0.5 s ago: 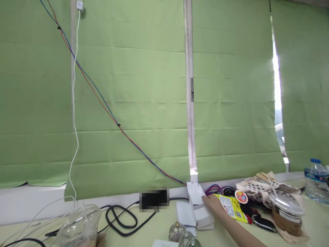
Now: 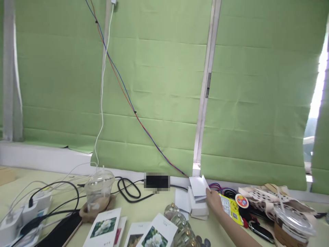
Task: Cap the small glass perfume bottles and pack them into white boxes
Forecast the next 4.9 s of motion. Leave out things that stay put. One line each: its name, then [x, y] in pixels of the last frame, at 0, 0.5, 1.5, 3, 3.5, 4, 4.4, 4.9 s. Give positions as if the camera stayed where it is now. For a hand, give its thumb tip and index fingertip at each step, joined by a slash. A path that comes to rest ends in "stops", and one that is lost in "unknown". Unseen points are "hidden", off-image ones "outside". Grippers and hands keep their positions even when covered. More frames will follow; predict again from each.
white cardboard insert: [198, 187] [247, 236] outside outside outside outside outside outside
right hand: [207, 190]/[206, 196] [258, 245]/outside outside outside outside outside/[245, 240] outside/[239, 240] outside

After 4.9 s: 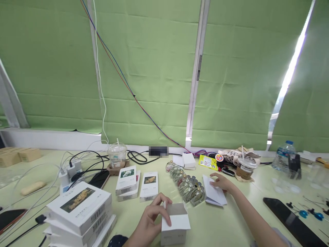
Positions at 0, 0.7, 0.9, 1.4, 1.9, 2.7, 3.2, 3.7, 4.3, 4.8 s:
white box with white flower picture: [174, 226] [175, 226] [175, 226] [173, 224] [172, 224] [171, 226] [170, 219] [173, 216] [172, 216] [172, 219]
white cardboard insert: [214, 191] [215, 194] [217, 194] [219, 194] [220, 195] [178, 180] [181, 181] [180, 185] [179, 188] [178, 194]
left hand: [173, 221]/[172, 227] [173, 222]/[172, 228] [173, 220]/[172, 226] [169, 210]/[168, 214] [169, 210]/[168, 213] [167, 210]/[168, 218] [167, 208]/[167, 216] [167, 210]/[170, 218] [164, 207]/[170, 218] [171, 214]/[162, 203]
right hand: [209, 183]/[211, 179] [206, 182]/[212, 180] [211, 177]/[217, 179] [219, 175]/[223, 179] [219, 177]/[224, 180] [192, 159]/[193, 163] [191, 165]/[193, 170] [189, 170]/[193, 177] [189, 185]/[188, 185] [187, 195]/[185, 193]

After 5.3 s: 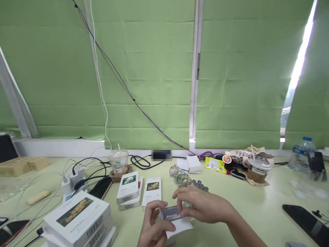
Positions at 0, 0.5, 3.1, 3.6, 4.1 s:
white box with white flower picture: [175, 228] [174, 227] [163, 234] [150, 228] [62, 212]
white cardboard insert: [172, 213] [171, 212] [173, 221] [160, 204] hidden
left hand: [169, 224]/[175, 233] [164, 223]/[173, 231] [164, 218]/[159, 218] [151, 203]/[151, 190] [40, 206]/[31, 213]
right hand: [182, 215]/[181, 220] [182, 218]/[176, 219] [182, 220]/[178, 221] [181, 197]/[171, 185] [184, 193]/[177, 190]

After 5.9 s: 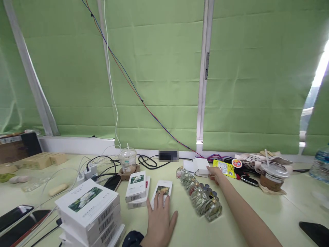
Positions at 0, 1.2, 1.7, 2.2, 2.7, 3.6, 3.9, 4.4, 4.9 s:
white box with yellow flower picture: [162, 193] [172, 214] [169, 213] [180, 221] [189, 230] [184, 231] [184, 235] [183, 238] [183, 232]
white cardboard insert: [202, 165] [223, 167] [233, 163] [235, 173] [219, 173] [192, 192] [193, 192] [191, 196] [189, 198]
left hand: [172, 210]/[169, 196] [175, 213]/[169, 196] [173, 198]/[165, 188] [178, 209]/[178, 202] [180, 221]/[181, 216] [177, 215]/[177, 220] [177, 216]/[180, 220] [174, 217]/[180, 221] [172, 220]/[181, 222]
right hand: [206, 165]/[207, 165] [230, 178]/[230, 175] [239, 176]/[235, 169] [237, 181]/[230, 170] [222, 181]/[207, 166] [190, 205]/[187, 194] [191, 206]/[186, 189] [192, 196]/[186, 186] [198, 184]/[191, 180]

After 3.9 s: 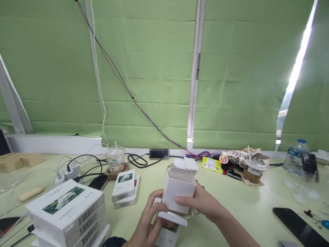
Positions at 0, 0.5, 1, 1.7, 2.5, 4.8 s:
white cardboard insert: [180, 188] [178, 192] [176, 194] [177, 195] [177, 195] [177, 197]
left hand: [163, 212]/[167, 217] [161, 214]/[167, 217] [159, 218]/[168, 218] stops
right hand: [177, 201]/[174, 186] [179, 191]/[175, 183] [185, 179]/[179, 176] [186, 182]/[184, 180] [186, 182]/[185, 181] [182, 184]/[178, 183]

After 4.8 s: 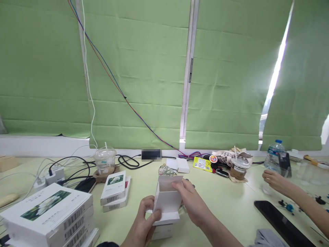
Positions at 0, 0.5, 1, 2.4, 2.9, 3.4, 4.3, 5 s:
white box with yellow flower picture: hidden [163, 222] [159, 220] [149, 195] [64, 188] [35, 200] stops
white box with white flower picture: [114, 187] [114, 187] [114, 187] [114, 187] [114, 187] [114, 187] [115, 184] [150, 202]
white cardboard insert: [182, 165] [182, 165] [182, 165] [182, 165] [182, 165] [182, 165] [181, 166] [192, 173]
right hand: [174, 183]/[169, 182] [166, 196]/[163, 193] [164, 197]/[164, 192] [158, 199]/[163, 195] [88, 184]/[101, 181] [124, 170]/[125, 176] [179, 168]/[185, 162] [196, 181]/[196, 168]

